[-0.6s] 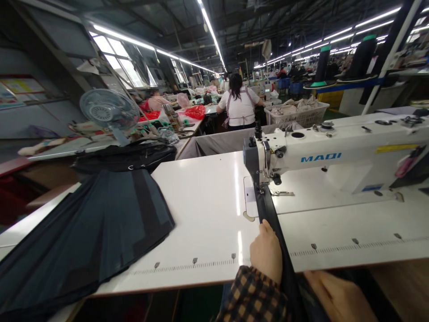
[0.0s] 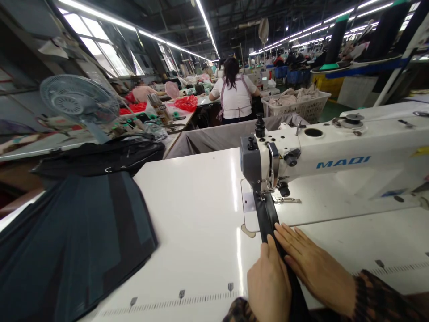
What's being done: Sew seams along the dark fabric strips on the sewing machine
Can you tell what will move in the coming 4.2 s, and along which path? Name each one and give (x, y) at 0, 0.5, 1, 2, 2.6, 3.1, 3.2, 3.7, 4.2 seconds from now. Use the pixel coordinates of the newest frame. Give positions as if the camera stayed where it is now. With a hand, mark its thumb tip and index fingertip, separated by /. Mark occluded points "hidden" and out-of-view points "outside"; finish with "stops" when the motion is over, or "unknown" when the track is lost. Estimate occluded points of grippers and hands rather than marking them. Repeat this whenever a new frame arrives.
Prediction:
dark fabric strip: (286, 262) (285, 270) (275, 255) (269, 208) (266, 202) (265, 201) (265, 201) (267, 210) (267, 210)
left hand: (273, 259)/(271, 234) (274, 242)/(272, 225) (268, 240)/(272, 219) (267, 233)/(277, 210) (270, 232)/(277, 211) (268, 234)/(273, 210) (268, 232)/(274, 209) (265, 242)/(272, 236) (269, 237)/(271, 229)
right hand: (289, 258)/(275, 235) (288, 257)/(273, 238) (278, 243)/(270, 221) (278, 236)/(265, 215) (280, 235)/(264, 213) (278, 236)/(266, 216) (278, 234)/(266, 215) (285, 243)/(275, 236) (282, 243)/(273, 241)

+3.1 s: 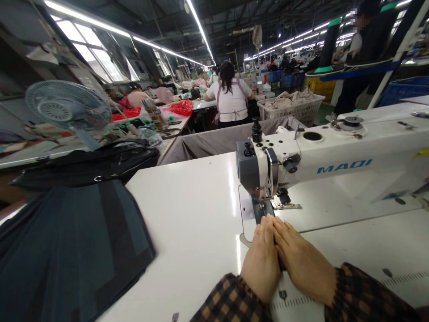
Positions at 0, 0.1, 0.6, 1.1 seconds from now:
dark fabric strip: (265, 209) (265, 209) (268, 219) (268, 218)
left hand: (270, 245)/(274, 219) (269, 243)/(275, 218) (267, 255)/(274, 248) (272, 249)/(272, 240)
right hand: (280, 247)/(267, 225) (280, 244)/(267, 224) (289, 255)/(277, 247) (285, 255)/(275, 253)

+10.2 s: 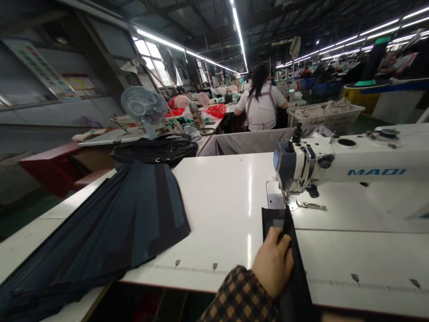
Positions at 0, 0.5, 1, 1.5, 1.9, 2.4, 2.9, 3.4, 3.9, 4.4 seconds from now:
dark fabric strip: (292, 267) (305, 257) (308, 260) (313, 270) (312, 267) (304, 261) (305, 263) (303, 262) (304, 263) (305, 267)
left hand: (289, 252)/(295, 244) (304, 261)/(313, 245) (306, 263)/(311, 236) (297, 242)/(296, 227) (300, 240)/(297, 220) (291, 231)/(292, 219) (295, 235)/(295, 239) (289, 232)/(282, 214) (291, 231)/(296, 225) (292, 231)/(297, 229)
right hand: (313, 283)/(305, 268) (303, 216)/(305, 219) (309, 227)/(298, 220) (305, 241)/(299, 221) (307, 241)/(304, 218) (300, 239)/(295, 217) (307, 242)/(299, 219) (300, 241)/(291, 221) (301, 241)/(294, 218) (305, 244)/(293, 220)

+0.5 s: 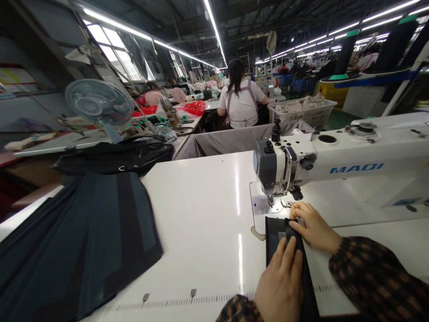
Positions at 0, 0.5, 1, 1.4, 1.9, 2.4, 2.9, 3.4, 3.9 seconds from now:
dark fabric strip: (295, 268) (298, 273) (305, 283) (303, 281) (295, 276) (296, 277) (294, 277) (294, 278) (297, 281)
left hand: (294, 275)/(303, 253) (297, 276)/(300, 243) (286, 253)/(284, 234) (289, 250)/(284, 227) (279, 242)/(279, 228) (284, 245)/(284, 250) (277, 244)/(268, 223) (279, 241)/(284, 232) (280, 241)/(285, 237)
right hand: (291, 221)/(292, 223) (297, 234)/(286, 227) (294, 249)/(286, 228) (296, 250)/(291, 225) (289, 248)/(282, 224) (296, 250)/(286, 227) (289, 250)/(278, 229) (290, 251)/(281, 226) (294, 253)/(280, 228)

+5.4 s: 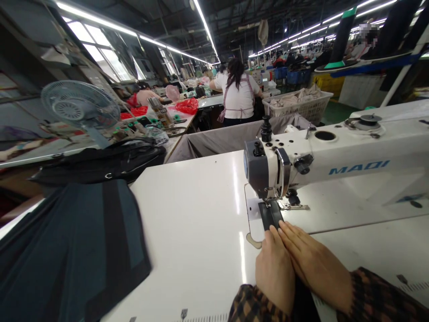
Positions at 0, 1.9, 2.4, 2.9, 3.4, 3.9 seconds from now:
dark fabric strip: (297, 279) (303, 289) (296, 270) (285, 270) (286, 259) (281, 238)
left hand: (275, 249)/(273, 230) (280, 258)/(274, 238) (276, 264)/(275, 236) (275, 246)/(281, 239) (273, 251)/(279, 226) (275, 246)/(279, 223)

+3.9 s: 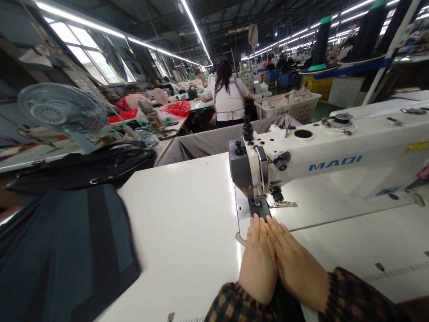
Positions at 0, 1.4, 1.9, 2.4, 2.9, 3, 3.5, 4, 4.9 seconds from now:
dark fabric strip: (269, 237) (268, 257) (265, 233) (261, 210) (260, 212) (261, 214) (262, 216) (263, 211) (254, 196)
left hand: (263, 246)/(268, 223) (260, 235)/(264, 217) (263, 239)/(265, 220) (263, 240)/(266, 219) (267, 253)/(266, 228) (261, 248)/(265, 235) (264, 248)/(269, 244) (264, 235)/(267, 220) (253, 216)/(259, 209)
right hand: (279, 252)/(264, 229) (271, 252)/(264, 228) (271, 250)/(263, 227) (277, 247)/(262, 225) (273, 243)/(264, 227) (276, 240)/(267, 235) (278, 244)/(269, 242) (275, 242)/(268, 242) (272, 221)/(265, 222)

